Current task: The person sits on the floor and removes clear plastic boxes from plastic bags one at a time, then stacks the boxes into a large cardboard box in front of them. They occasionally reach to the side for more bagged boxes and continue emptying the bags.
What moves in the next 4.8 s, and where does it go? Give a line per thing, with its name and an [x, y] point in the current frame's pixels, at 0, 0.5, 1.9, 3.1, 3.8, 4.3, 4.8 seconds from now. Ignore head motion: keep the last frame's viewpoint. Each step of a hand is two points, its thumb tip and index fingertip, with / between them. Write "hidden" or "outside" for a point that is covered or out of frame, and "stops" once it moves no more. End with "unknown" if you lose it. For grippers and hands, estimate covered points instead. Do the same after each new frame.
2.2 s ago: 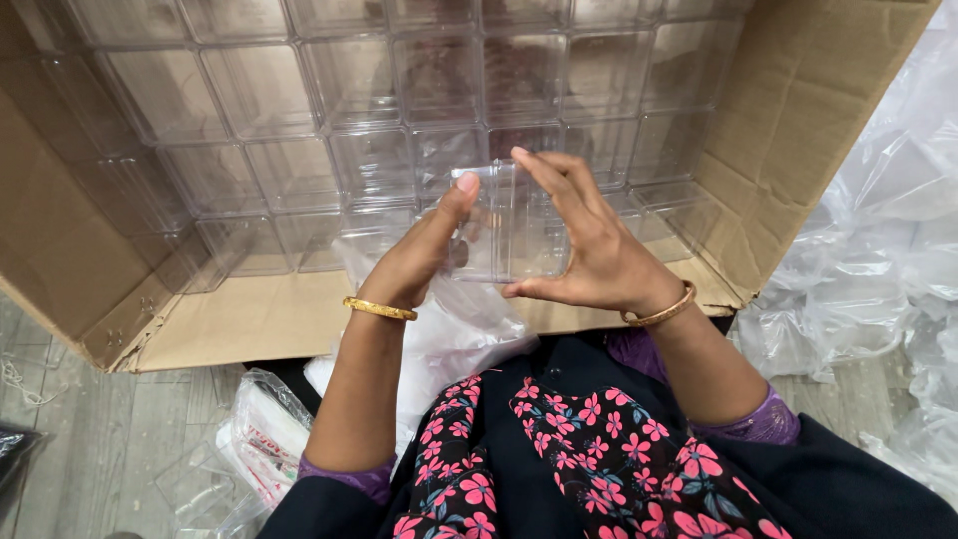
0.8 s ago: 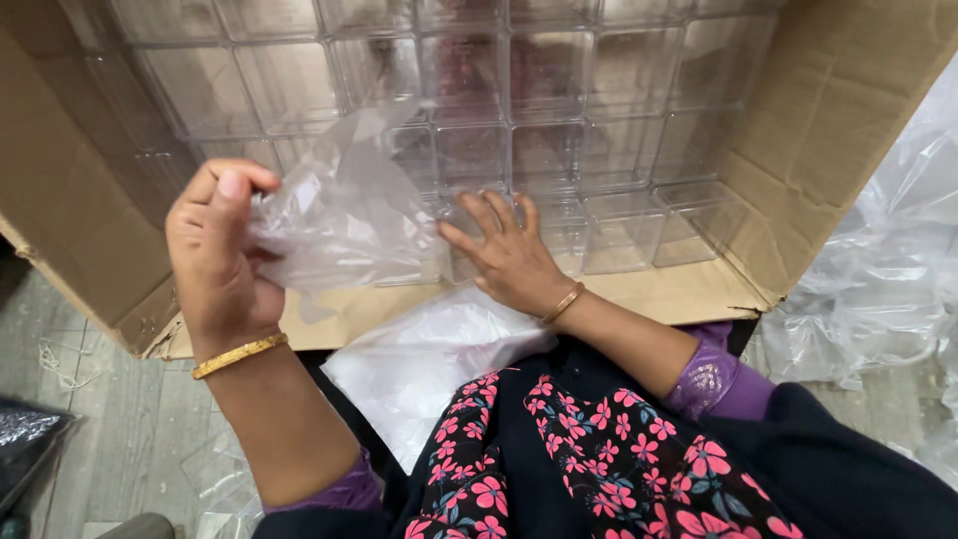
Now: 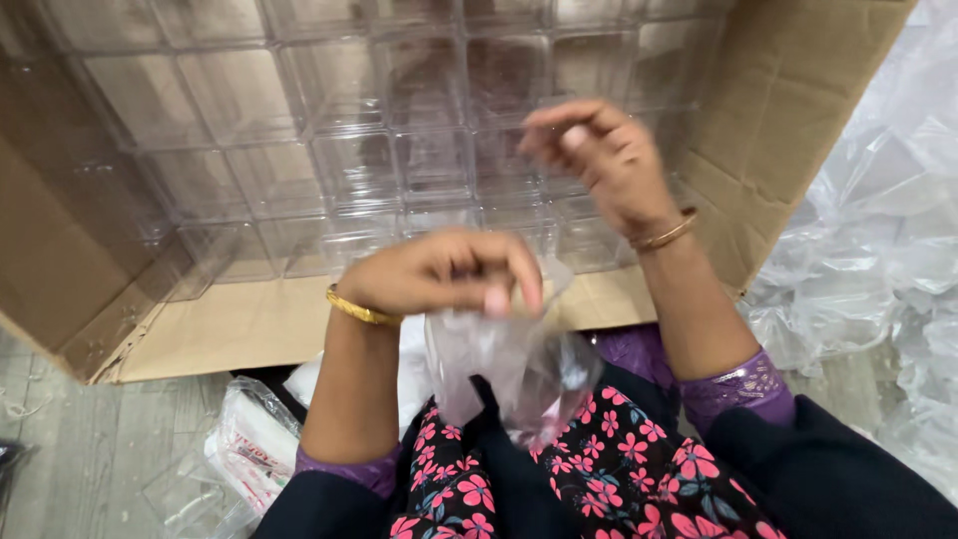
clear plastic box: hidden hidden [658, 246] [564, 196] [566, 213] [556, 302] [916, 150]
thin clear plastic bag: [501, 352] [542, 282] [665, 270] [565, 189] [567, 208] [525, 316] [918, 142]
thin clear plastic bag: hidden hidden hidden [491, 276] [500, 282] [520, 273] [543, 263]
left hand: [500, 298]/[522, 298] [482, 175]/[487, 176] [615, 201]/[622, 169] [506, 176]/[508, 174] [510, 178]/[504, 198] [581, 155]/[562, 163] [561, 193]/[563, 166]
right hand: [569, 145]/[553, 127] [558, 255]/[544, 259] [728, 251]/[715, 204] [612, 176]/[610, 170] [594, 183]/[596, 168] [617, 288]/[541, 249] outside/[954, 163]

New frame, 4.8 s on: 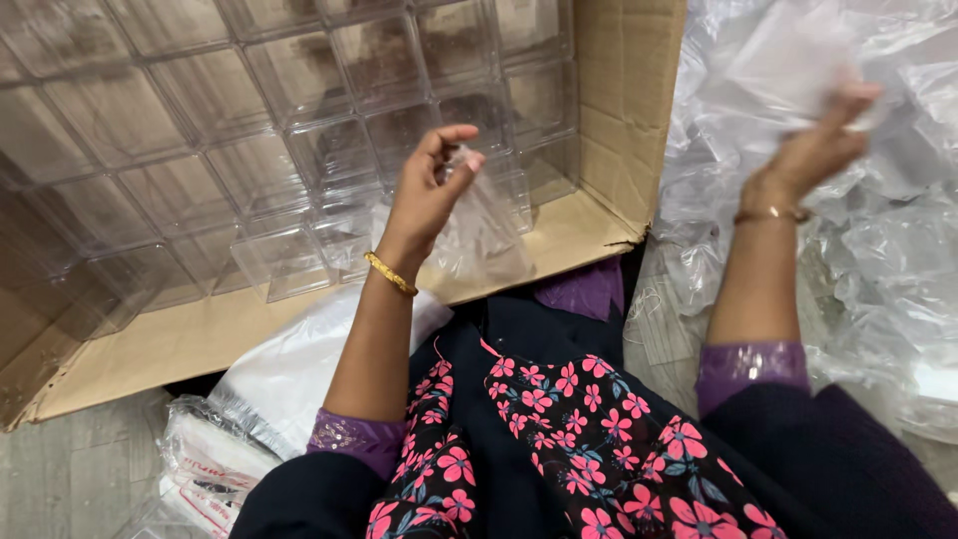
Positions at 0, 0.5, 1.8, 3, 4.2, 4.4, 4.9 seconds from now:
clear plastic box: [491, 210] [491, 210] [513, 223] [808, 64] hidden hidden hidden
thin clear plastic bag: [476, 232] [481, 208] [514, 229] [810, 43] hidden hidden hidden
thin clear plastic bag: hidden hidden hidden [406, 289] [434, 277] [420, 273] [415, 273]
left hand: [477, 162]/[474, 137] [465, 160]/[472, 153] [465, 203]/[471, 177] [380, 149]/[388, 146] [402, 246]/[399, 234] [384, 226]/[394, 235] [405, 249]/[403, 177]
right hand: [864, 83]/[829, 73] [622, 125]/[638, 72] [553, 190]/[530, 166] [873, 96]/[858, 72] [472, 250]/[471, 244] [475, 240]/[468, 234] [452, 210]/[435, 182]

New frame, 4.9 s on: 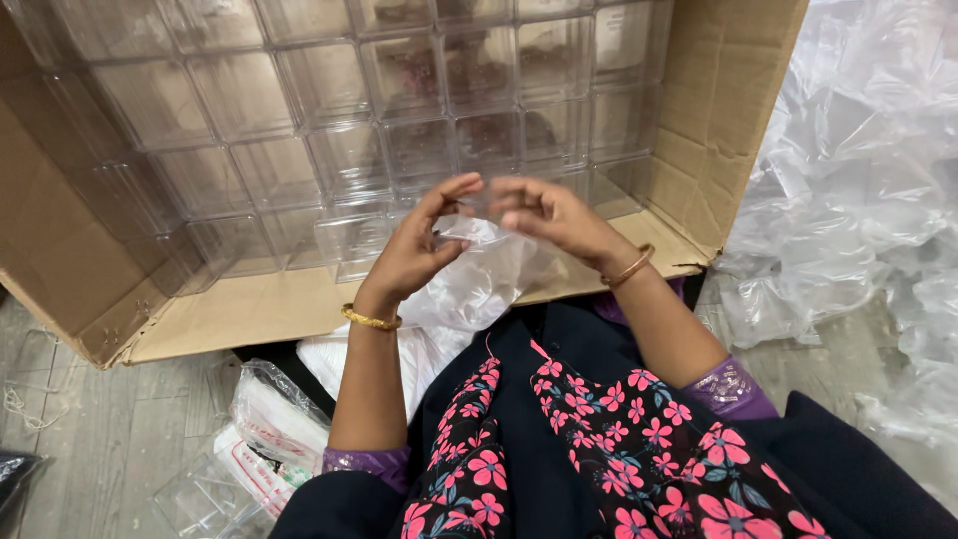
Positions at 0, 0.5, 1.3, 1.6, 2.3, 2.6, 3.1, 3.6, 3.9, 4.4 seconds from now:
clear plastic box: [492, 216] [492, 216] [492, 216] [492, 216] [514, 191] [506, 171] [607, 208] [773, 126] hidden hidden
thin clear plastic bag: [472, 273] [486, 275] [492, 269] [506, 274] [502, 226] [497, 194] [600, 234] [775, 123] hidden hidden
thin clear plastic bag: hidden hidden hidden hidden hidden hidden [507, 231] [534, 215] [529, 197] [518, 200]
left hand: [464, 249]/[473, 181] [463, 243]/[469, 177] [468, 193]/[480, 211] [465, 222]/[456, 238] [471, 169]/[479, 165] [465, 137]/[458, 135] [538, 142]/[539, 146] [519, 174]/[539, 151] [512, 163]/[535, 135] [512, 171]/[515, 139]
right hand: [514, 217]/[499, 189] [502, 228]/[499, 226] [510, 196]/[505, 202] [575, 218]/[572, 226] [564, 161]/[555, 156] [545, 135]/[540, 132] [669, 144]/[646, 154] [786, 138]/[790, 126] [611, 154]/[632, 109] [551, 180]/[544, 177]

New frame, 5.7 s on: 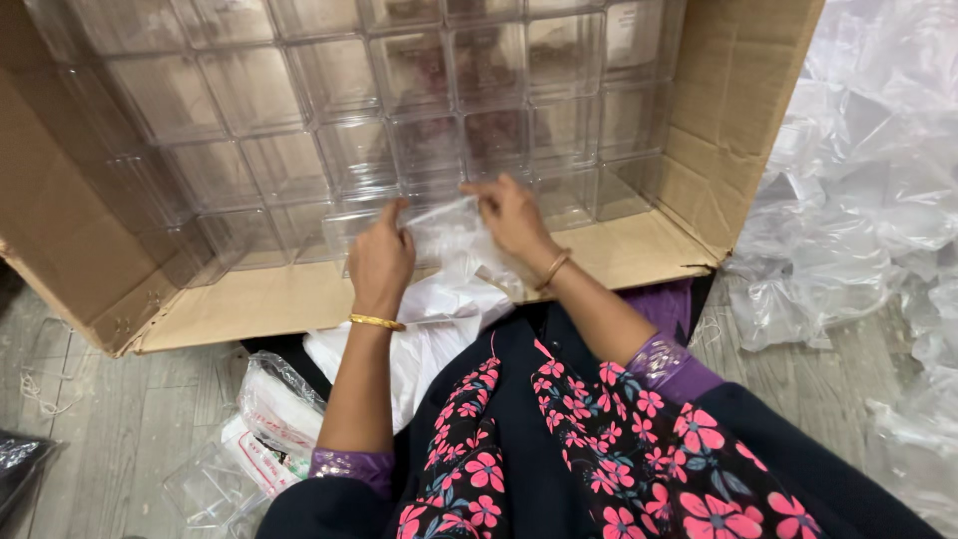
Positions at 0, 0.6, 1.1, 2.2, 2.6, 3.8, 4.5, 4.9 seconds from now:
clear plastic box: [437, 240] [509, 175] [515, 175] hidden hidden hidden hidden hidden
thin clear plastic bag: [449, 258] [516, 194] [515, 191] hidden hidden hidden hidden hidden
stack of white plastic bags: [412, 347] [412, 347] [412, 347] [414, 336] [384, 321] [400, 319] [376, 354] [365, 323]
left hand: [403, 228]/[404, 206] [459, 151]/[472, 141] [482, 132]/[476, 142] [440, 280]/[424, 261] [382, 244]/[372, 222] [398, 209]/[391, 208] [366, 235]/[362, 246] [337, 207]/[322, 209]
right hand: [484, 203]/[465, 187] [548, 129]/[540, 122] [546, 140]/[519, 151] [672, 100]/[680, 73] [421, 254]/[415, 250] [438, 224]/[434, 223] [477, 195]/[469, 201] [415, 190]/[409, 184]

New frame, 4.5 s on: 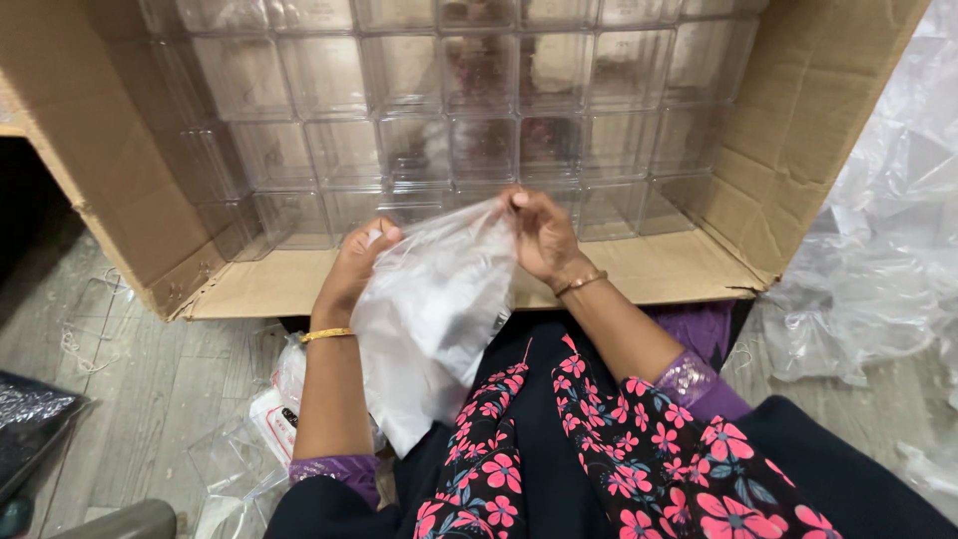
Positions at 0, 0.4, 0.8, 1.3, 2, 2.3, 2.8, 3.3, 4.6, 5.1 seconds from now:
clear plastic box: [412, 217] [412, 217] [429, 221] [497, 152] [583, 183] [933, 89] hidden hidden hidden hidden
thin clear plastic bag: [457, 269] [444, 260] [447, 255] [518, 175] [545, 203] [931, 73] hidden hidden hidden hidden
stack of white plastic bags: [412, 344] [396, 315] [393, 325] [473, 279] [485, 276] [433, 250] [330, 181] [218, 106] [183, 147] [483, 224]
crumpled clear plastic bag: hidden [455, 360] [456, 355] [436, 288] stops
left hand: [401, 232]/[395, 242] [373, 203]/[358, 203] [390, 199]/[380, 192] [444, 127]/[450, 124] [508, 142]/[497, 144] [412, 139]/[406, 133] unknown
right hand: [511, 203]/[503, 208] [450, 193]/[445, 186] [469, 198]/[460, 184] [531, 122]/[529, 113] [597, 154]/[570, 154] outside outside [593, 155]/[605, 106] [499, 230]/[488, 168] [511, 217]/[549, 73]

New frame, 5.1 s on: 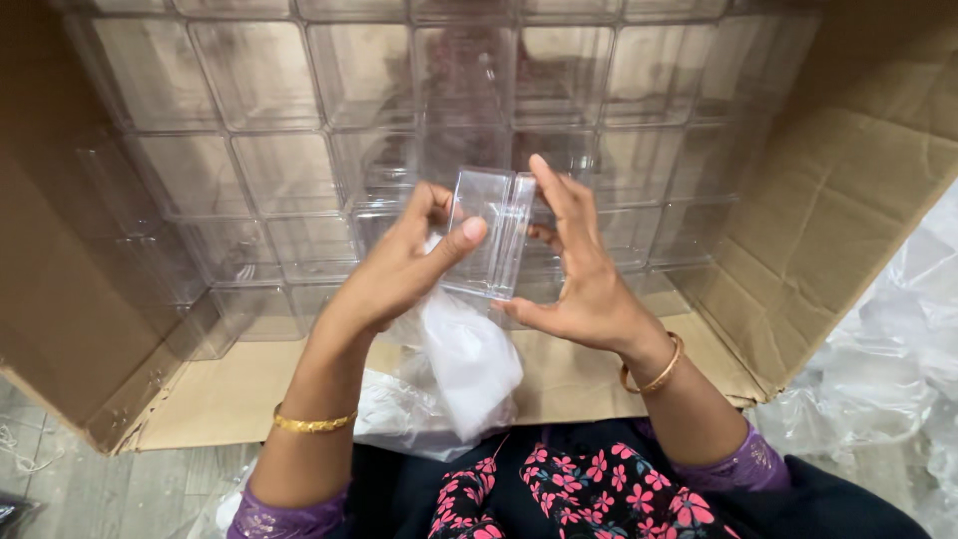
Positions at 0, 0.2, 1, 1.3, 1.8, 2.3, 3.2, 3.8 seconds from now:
clear plastic box: [491, 235] [484, 236] [495, 246] [497, 250] [514, 266] [513, 268] [532, 269] [555, 277]
stack of white plastic bags: [469, 356] [470, 365] [476, 378] [466, 389] [497, 390] [499, 391] [491, 391] [351, 348]
left hand: [482, 225]/[464, 210] [464, 223]/[460, 202] [494, 241]/[470, 199] [490, 242]/[470, 202] [534, 310]/[552, 248] [531, 299]/[555, 239] [522, 290]/[551, 247] [323, 255]/[288, 211]
right hand: [497, 308]/[539, 162] [508, 317]/[552, 162] [504, 331]/[533, 176] [514, 336]/[523, 198] [532, 323]/[518, 202] [537, 313]/[514, 219] [539, 318]/[518, 206] [529, 319]/[572, 231]

